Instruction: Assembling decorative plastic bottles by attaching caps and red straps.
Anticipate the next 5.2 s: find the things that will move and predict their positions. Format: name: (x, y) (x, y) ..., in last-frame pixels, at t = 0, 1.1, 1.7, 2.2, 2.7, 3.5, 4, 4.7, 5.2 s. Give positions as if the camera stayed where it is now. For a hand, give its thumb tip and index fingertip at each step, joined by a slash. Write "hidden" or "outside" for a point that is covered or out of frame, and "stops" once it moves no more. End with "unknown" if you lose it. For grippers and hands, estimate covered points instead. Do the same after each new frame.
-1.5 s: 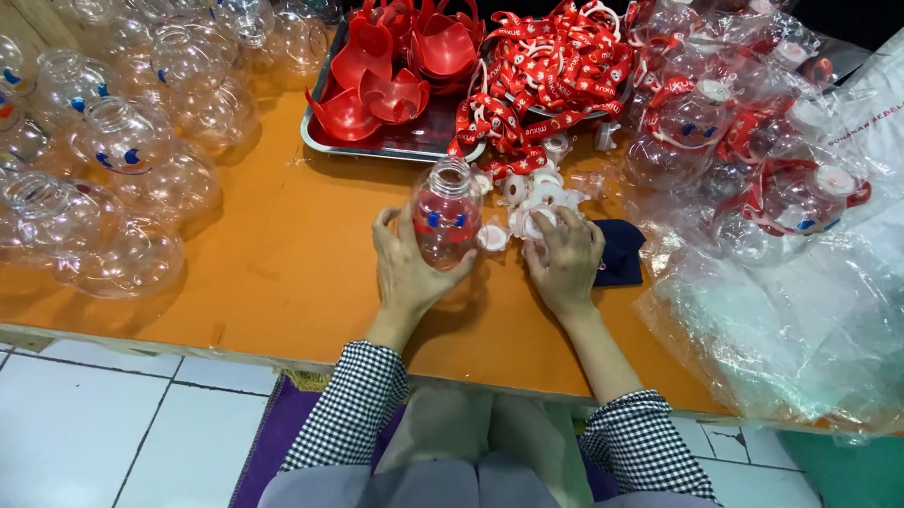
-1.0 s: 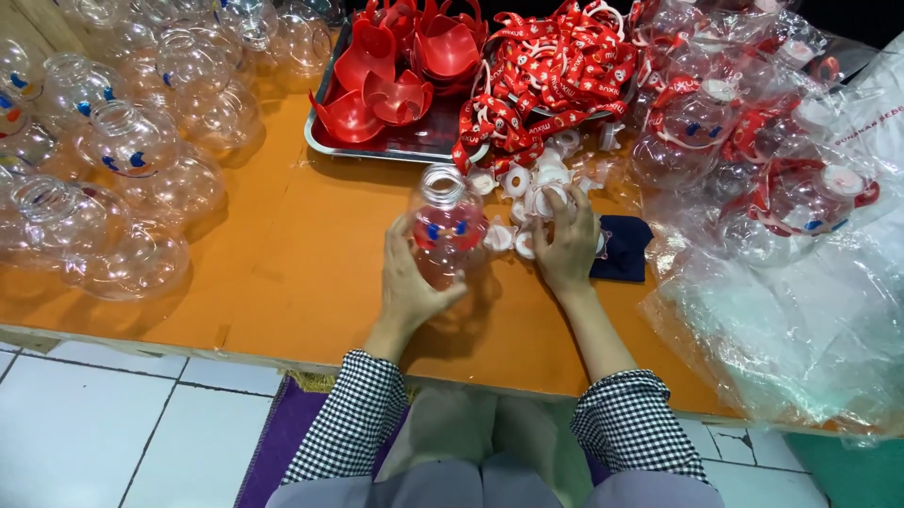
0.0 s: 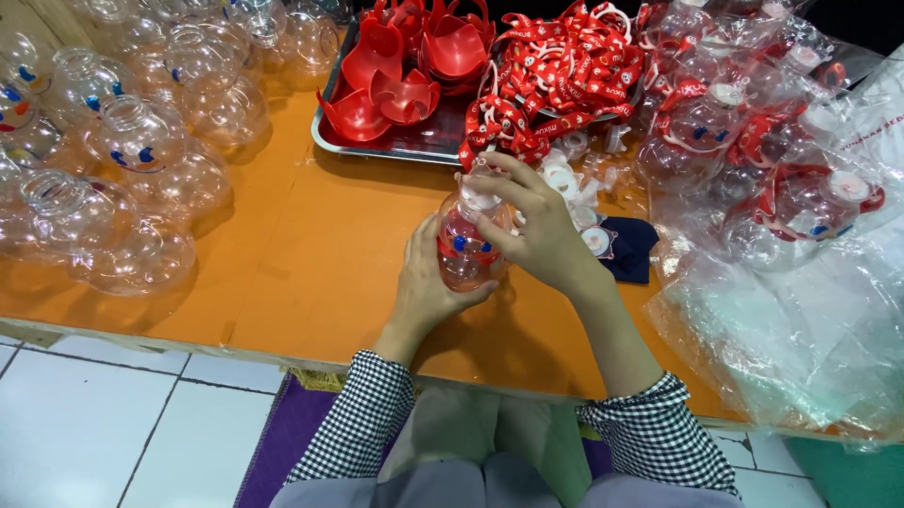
clear snowman bottle with blue eyes: (470, 246) (471, 252) (476, 246) (468, 250) (475, 249) (476, 249) (473, 246) (423, 202) (423, 202)
white crown-shaped cap: (480, 193) (481, 204) (486, 191) (485, 195) (486, 194) (486, 196) (488, 191) (423, 151) (423, 151)
left hand: (500, 289)/(444, 213) (495, 299)/(453, 218) (500, 286)/(447, 217) (502, 289)/(449, 216) (502, 291)/(447, 217) (502, 292)/(448, 217) (500, 292)/(449, 217) (459, 250)/(378, 189) (522, 276)/(513, 229)
right hand: (474, 216)/(467, 185) (487, 230)/(465, 200) (468, 212)/(479, 184) (456, 201)/(496, 194) (475, 218)/(494, 192) (481, 223)/(474, 185) (463, 208)/(496, 162) (526, 272)/(573, 220) (540, 267)/(561, 219)

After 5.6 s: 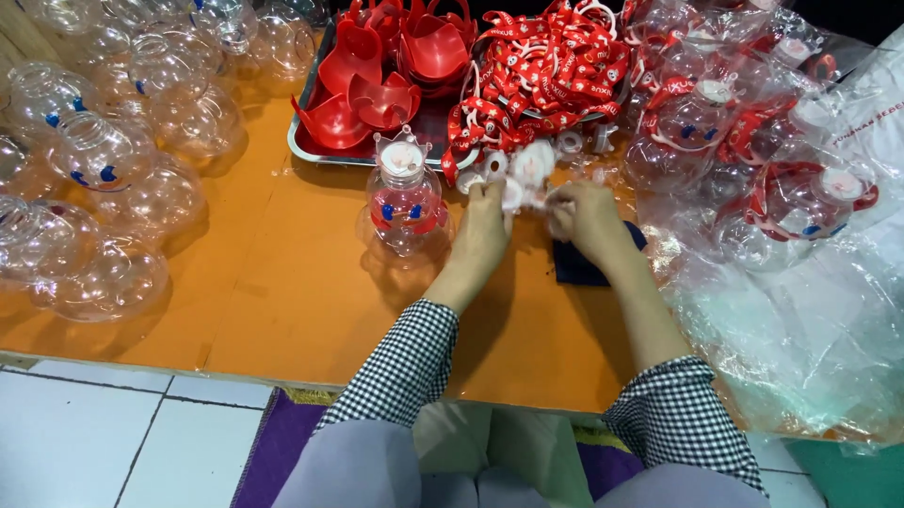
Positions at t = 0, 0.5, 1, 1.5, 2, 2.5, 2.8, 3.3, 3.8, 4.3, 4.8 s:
clear snowman bottle with blue eyes: (405, 212) (405, 212) (405, 212) (405, 212) (405, 212) (405, 212) (404, 196) (389, 181) stops
white crown-shaped cap: (403, 158) (403, 158) (403, 158) (403, 158) (403, 158) (403, 158) (400, 146) (382, 129) stops
red strap with white ring: hidden hidden hidden (466, 143) (512, 139) (501, 205) (499, 202) (509, 210) (487, 254) (522, 259) (501, 278)
left hand: (509, 218)/(505, 189) (521, 239)/(509, 189) (531, 245)/(500, 198) (524, 256)/(503, 216) (519, 234)/(509, 206) (452, 244)/(431, 226) (438, 226)/(370, 191) (433, 214)/(351, 175) (489, 265)/(498, 237) (487, 271)/(487, 258) (478, 283)/(483, 279)
right hand: (552, 209)/(549, 206) (548, 192)/(549, 181) (473, 168)/(468, 142) (473, 177)/(470, 148) (541, 145)/(547, 93) (570, 240)/(584, 231) (501, 242)/(512, 212) (536, 230)/(532, 220) (506, 281)/(502, 277) (584, 255)/(590, 261) (530, 259)/(521, 251)

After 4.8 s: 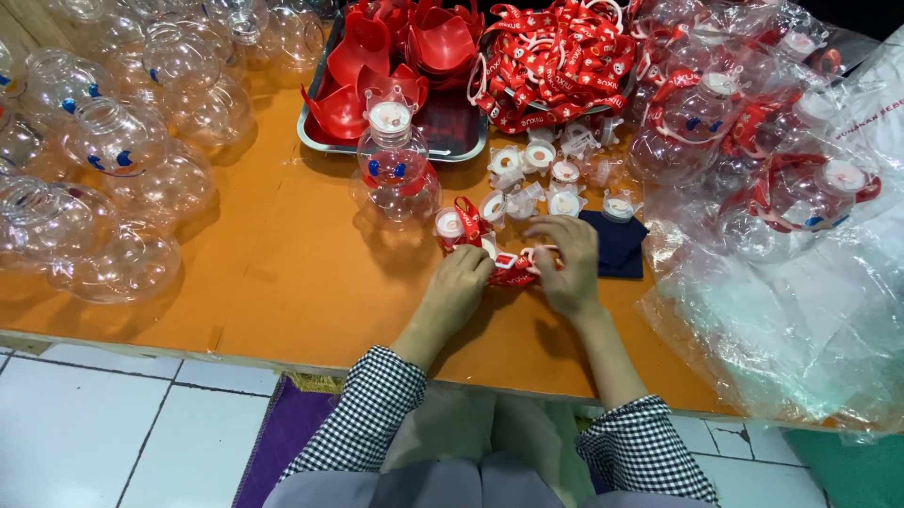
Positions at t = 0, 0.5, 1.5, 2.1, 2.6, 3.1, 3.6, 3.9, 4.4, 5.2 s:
red strap with white ring: (506, 265) (555, 272) (507, 274) (517, 271) (508, 276) (506, 273) (515, 272) (510, 269) stops
white crown-shaped cap: (487, 247) (488, 245) (488, 241) (578, 158) hidden hidden hidden hidden hidden hidden
white crown-shaped cap: hidden hidden (485, 196) (485, 196) (476, 184) (481, 178) stops
left hand: (482, 271)/(487, 267) (487, 275)/(491, 275) (491, 286)/(488, 269) (483, 283)/(480, 266) (486, 286)/(483, 271) (488, 286)/(483, 273) (489, 285)/(484, 274) (478, 269)/(478, 257) (480, 268)/(470, 256) (464, 269)/(449, 258)
right hand: (535, 247)/(526, 239) (450, 230)/(462, 224) (479, 249)/(489, 230) (574, 170)/(575, 165) (479, 214)/(482, 197) (515, 201)/(521, 204) (586, 200)/(584, 196) (610, 209)/(611, 204) (556, 180)/(560, 137) (561, 253)/(541, 242)

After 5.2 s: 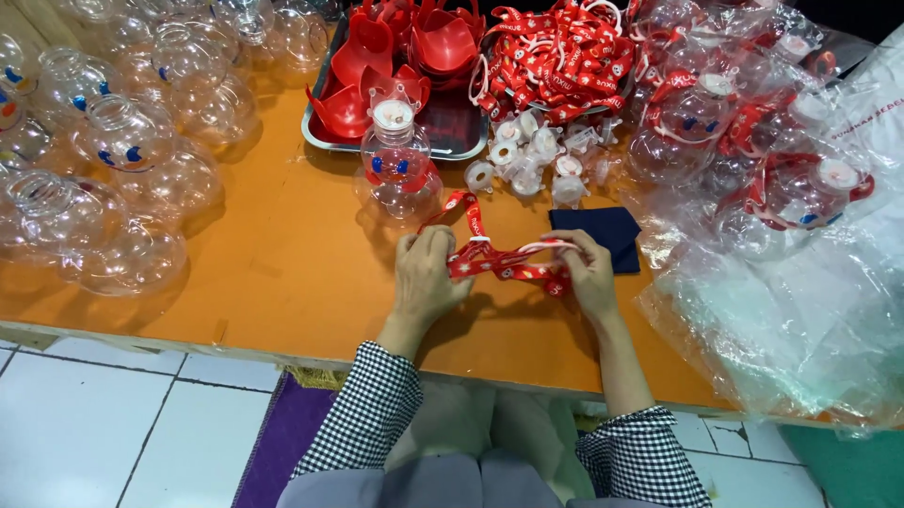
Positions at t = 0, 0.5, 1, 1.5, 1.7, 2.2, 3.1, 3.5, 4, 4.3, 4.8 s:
red strap with white ring: (506, 261) (498, 269) (487, 267) (500, 260) (505, 255) (513, 257) (514, 248) (512, 248) (524, 244) (534, 254) (495, 250)
left hand: (464, 266)/(450, 255) (489, 286)/(491, 240) (465, 254)/(481, 255) (472, 259)/(476, 244) (464, 259)/(471, 236) (470, 262)/(464, 227) (386, 211)/(402, 200) (381, 202)/(410, 199) (412, 213)/(419, 212) (421, 226)/(430, 229) (388, 218)/(396, 225)
right hand: (559, 250)/(540, 239) (533, 270)/(532, 241) (510, 296)/(522, 241) (520, 281)/(530, 247) (536, 278)/(541, 246) (552, 273)/(558, 258) (653, 234)/(638, 238) (662, 240)/(631, 243) (656, 224)/(608, 223) (661, 222)/(655, 235) (586, 241)/(593, 245)

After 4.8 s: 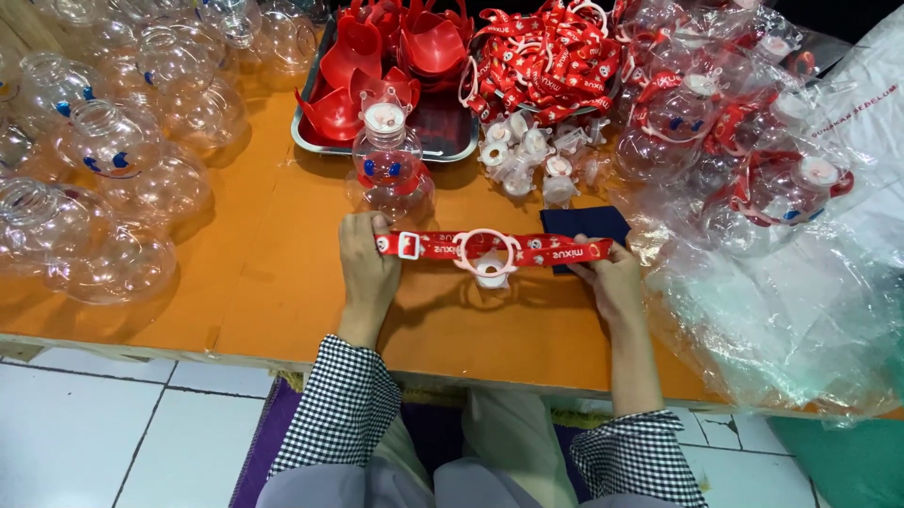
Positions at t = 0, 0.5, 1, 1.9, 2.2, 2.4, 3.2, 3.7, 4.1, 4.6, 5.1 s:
red strap with white ring: (487, 251) (496, 262) (493, 246) (491, 261) (489, 259) (479, 262) (493, 276) (491, 266) (480, 237) (484, 249) (467, 249)
white crown-shaped cap: (492, 271) (492, 271) (492, 261) (583, 217) hidden hidden hidden hidden hidden hidden hidden
left hand: (380, 221)/(388, 228) (418, 269)/(411, 261) (429, 281)/(425, 268) (432, 285)/(424, 260) (440, 286)/(434, 261) (444, 276)/(435, 262) (438, 279)/(450, 258) (425, 266)/(431, 236) (386, 229)/(376, 225) (393, 259)/(387, 257) (372, 244)/(366, 246)
right hand: (577, 241)/(583, 245) (521, 289)/(525, 275) (484, 284)/(499, 256) (569, 210)/(583, 225) (533, 176)/(559, 141) (479, 237)/(477, 222) (461, 288)/(457, 266) (530, 252)/(522, 227) (627, 218)/(614, 214) (606, 224)/(609, 240) (593, 238)/(583, 243)

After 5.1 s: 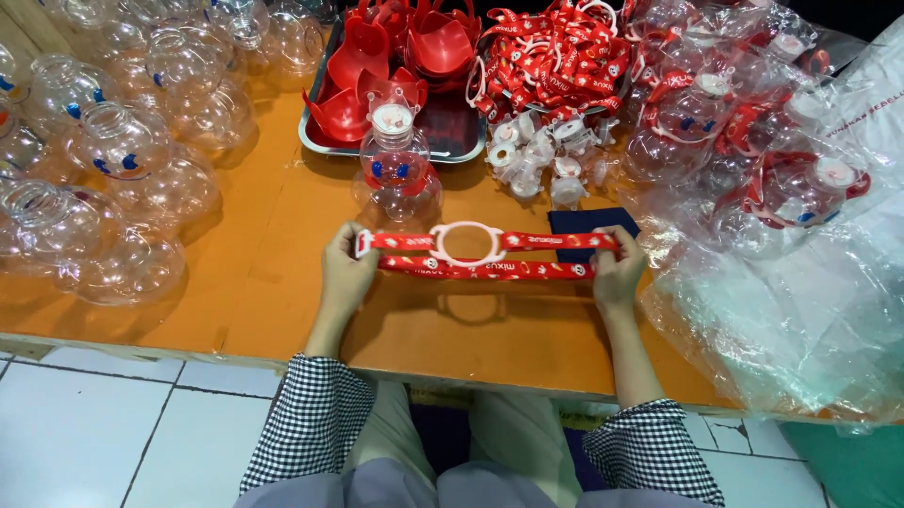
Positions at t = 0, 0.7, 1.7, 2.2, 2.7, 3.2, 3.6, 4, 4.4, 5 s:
red strap with white ring: (472, 248) (513, 264) (506, 266) (525, 280) (536, 281) (538, 270) (518, 241) (503, 230) (493, 258) (510, 255)
left hand: (377, 244)/(371, 245) (528, 296)/(523, 234) (484, 261)/(470, 228) (548, 322)/(527, 240) (502, 314)/(499, 272) (471, 274)/(471, 258) (419, 229)/(420, 212) (405, 235)/(400, 220) (427, 272)/(427, 242) (430, 282)/(425, 231)
right hand: (600, 237)/(590, 242) (601, 248)/(595, 238) (541, 294)/(549, 249) (524, 285)/(529, 258) (578, 265)/(562, 260) (607, 259)/(581, 264) (593, 240)/(594, 236) (630, 221)/(619, 231) (587, 266)/(595, 235) (439, 277)/(437, 244)

